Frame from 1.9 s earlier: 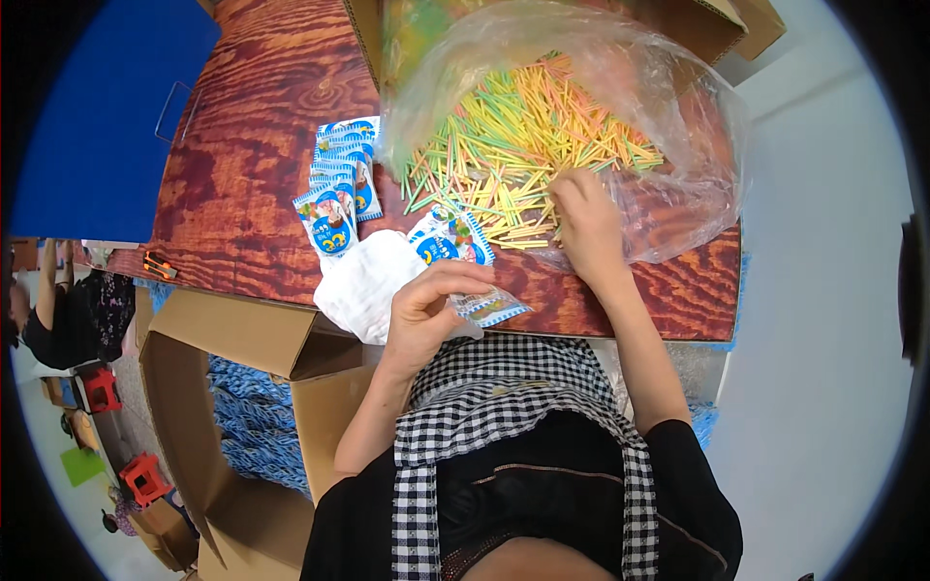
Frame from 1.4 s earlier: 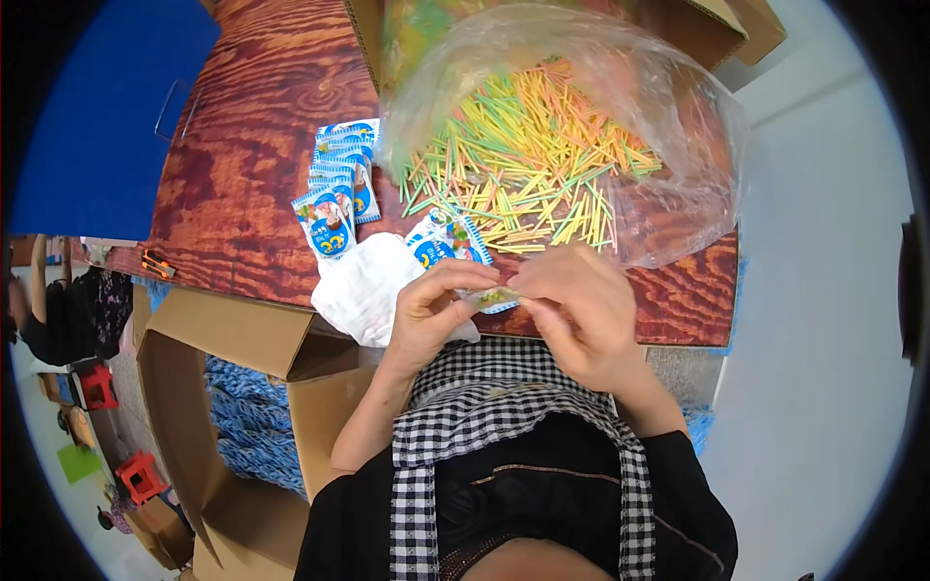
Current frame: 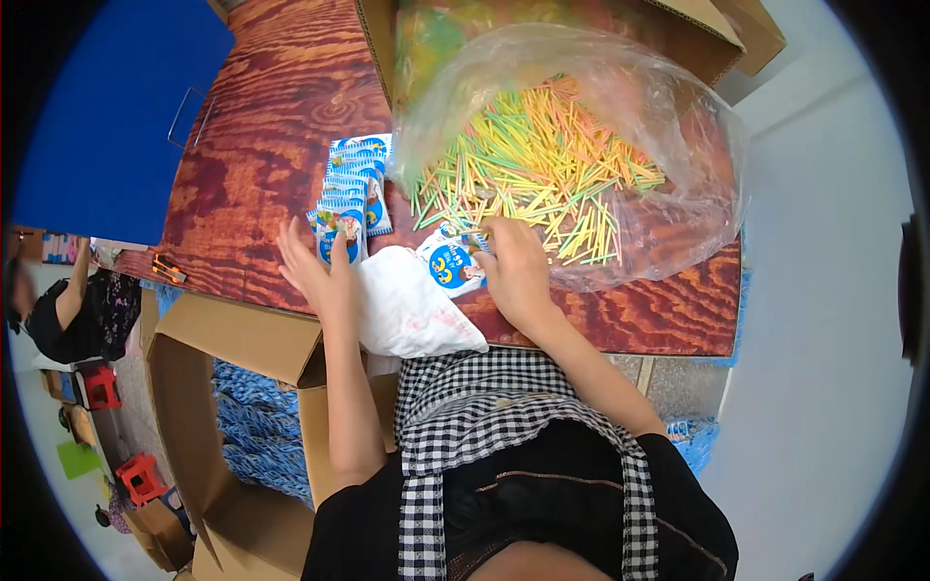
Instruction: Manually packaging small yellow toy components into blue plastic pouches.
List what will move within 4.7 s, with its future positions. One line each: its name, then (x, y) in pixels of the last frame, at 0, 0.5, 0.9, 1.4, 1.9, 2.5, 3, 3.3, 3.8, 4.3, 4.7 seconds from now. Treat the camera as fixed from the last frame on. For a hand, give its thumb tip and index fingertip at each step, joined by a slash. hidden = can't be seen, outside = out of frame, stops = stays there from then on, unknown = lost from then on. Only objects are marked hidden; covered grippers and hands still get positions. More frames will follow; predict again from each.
blue and white printed pouch: (456, 261) (456, 261) (468, 261) (408, 253) (470, 288) (472, 275) (450, 267) (457, 256) (444, 257) (446, 249) (564, 280)
bunch of yellow and green sticks: hidden hidden hidden hidden hidden hidden (544, 156) (567, 157) (565, 171) (564, 188) (557, 208)
left hand: (339, 236)/(304, 221) (454, 276)/(430, 227) (459, 262)/(449, 245) (393, 252)/(398, 258) (456, 285)/(453, 289) (452, 280)/(448, 279) (434, 267)/(440, 264) (437, 260)/(443, 256) (428, 261)/(433, 258) (430, 253)/(439, 248) (531, 262)/(538, 258)
right hand: (477, 255)/(487, 228) (504, 238)/(501, 227) (495, 247)/(497, 240) (486, 249)/(498, 248) (482, 256)/(491, 257) (507, 154)/(513, 142) (540, 153)/(536, 163) (559, 170)/(561, 173) (532, 169)/(532, 162) (553, 184)/(544, 191) (537, 244)/(508, 240)

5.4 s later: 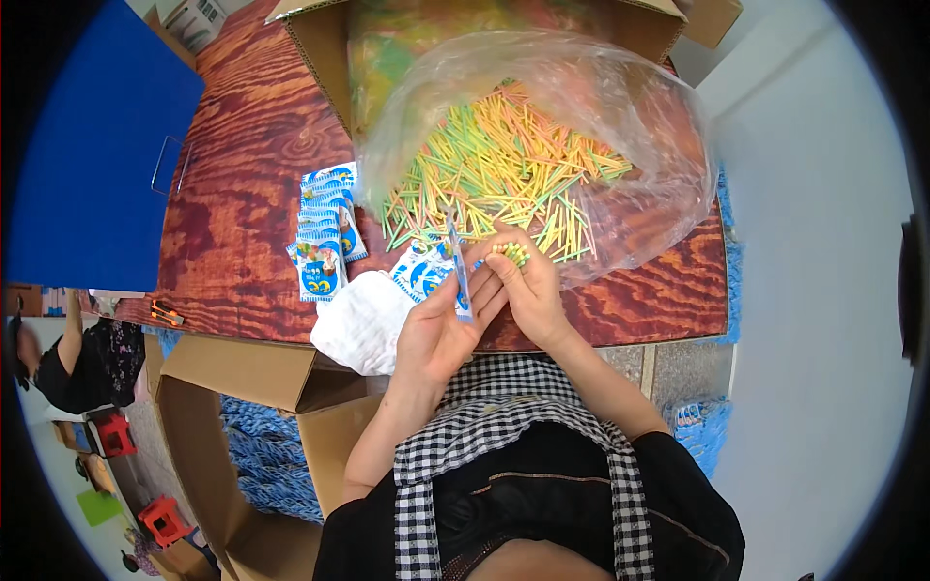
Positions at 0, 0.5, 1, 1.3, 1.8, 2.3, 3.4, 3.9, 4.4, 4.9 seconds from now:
blue and white printed pouch: (459, 272) (421, 284) (430, 291) (442, 292) (443, 295) (463, 305) (476, 304) (456, 306) (473, 298) (444, 312)
bunch of yellow and green sticks: (510, 256) (510, 263) (513, 263) (515, 266) (527, 262) (538, 218) (473, 277) hidden hidden hidden
left hand: (451, 273)/(472, 273) (402, 279)/(429, 269) (421, 291)/(428, 288) (426, 279)/(438, 275) (417, 287)/(425, 294) (449, 297)/(454, 293) (458, 298)/(458, 284) (438, 299)/(441, 281) (456, 302)/(455, 287) (442, 303)/(441, 291)
right hand: (493, 252)/(486, 253) (491, 260)/(478, 260) (493, 263)/(480, 261) (494, 265)/(484, 266) (508, 263)/(495, 263) (541, 205)/(520, 214) (501, 266)/(459, 245) (536, 222)/(536, 216) (522, 272)/(508, 262) (477, 294)/(472, 288)

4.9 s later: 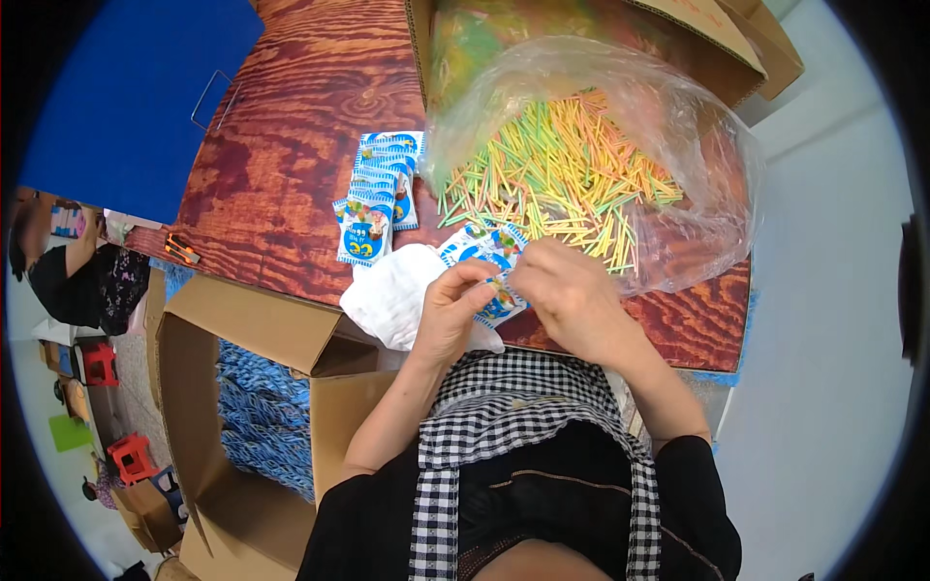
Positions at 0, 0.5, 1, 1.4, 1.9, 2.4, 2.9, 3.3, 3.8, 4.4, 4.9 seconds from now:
blue and white printed pouch: (497, 298) (457, 288) (359, 233) stops
blue and white printed pouch: (484, 248) (484, 248) (484, 248) (508, 258) (504, 259) (478, 260) (466, 259) (483, 254) (483, 229) (508, 236) (581, 321)
bunch of yellow and green sticks: hidden hidden hidden hidden hidden hidden (553, 149) (588, 151) (602, 178) (569, 242) (561, 260)
left hand: (486, 289)/(487, 277) (458, 285)/(459, 273) (347, 209)/(346, 205) (411, 242)/(394, 216) (488, 273)/(481, 273) (475, 268)/(472, 276) (455, 265)/(453, 273) (466, 261)/(470, 265) (467, 233)/(492, 230) (483, 238)/(501, 236) (543, 318)/(538, 317)
right hand: (530, 286)/(527, 280) (484, 288)/(469, 267) (505, 267)/(522, 236) (522, 246)/(534, 229) (516, 257)/(520, 261) (529, 178)/(542, 168) (558, 165)/(569, 165) (586, 162)/(590, 171) (587, 178)/(572, 185) (551, 236)/(545, 239) (523, 283)/(521, 253)

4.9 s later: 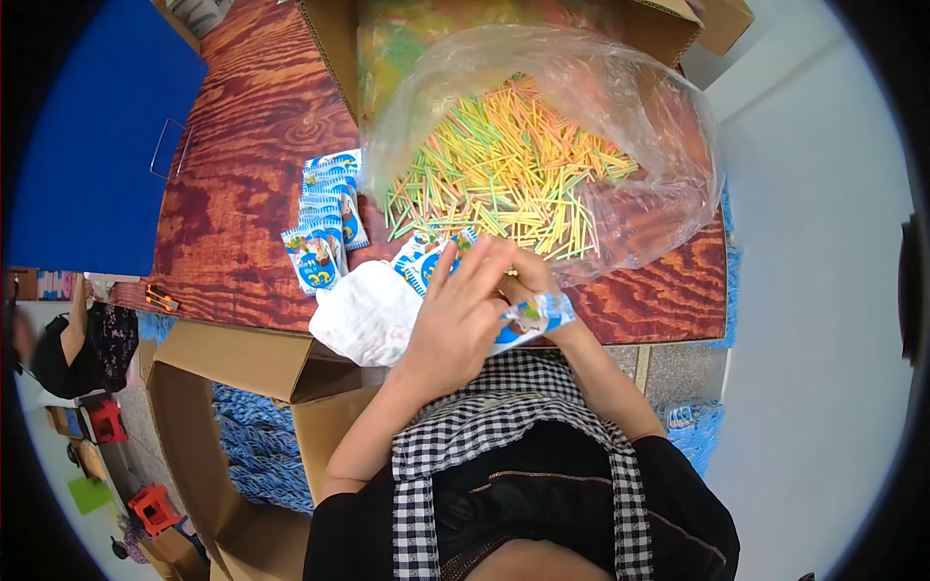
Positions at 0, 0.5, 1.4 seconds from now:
blue and white printed pouch: (526, 318) (409, 281) (414, 274)
bunch of yellow and green sticks: (514, 255) (507, 276) (513, 264)
left hand: (501, 317)/(495, 316) (409, 294)/(414, 284) (406, 283)/(417, 288)
right hand: (481, 283)/(475, 253) (481, 283)/(480, 287) (489, 273)/(483, 277)

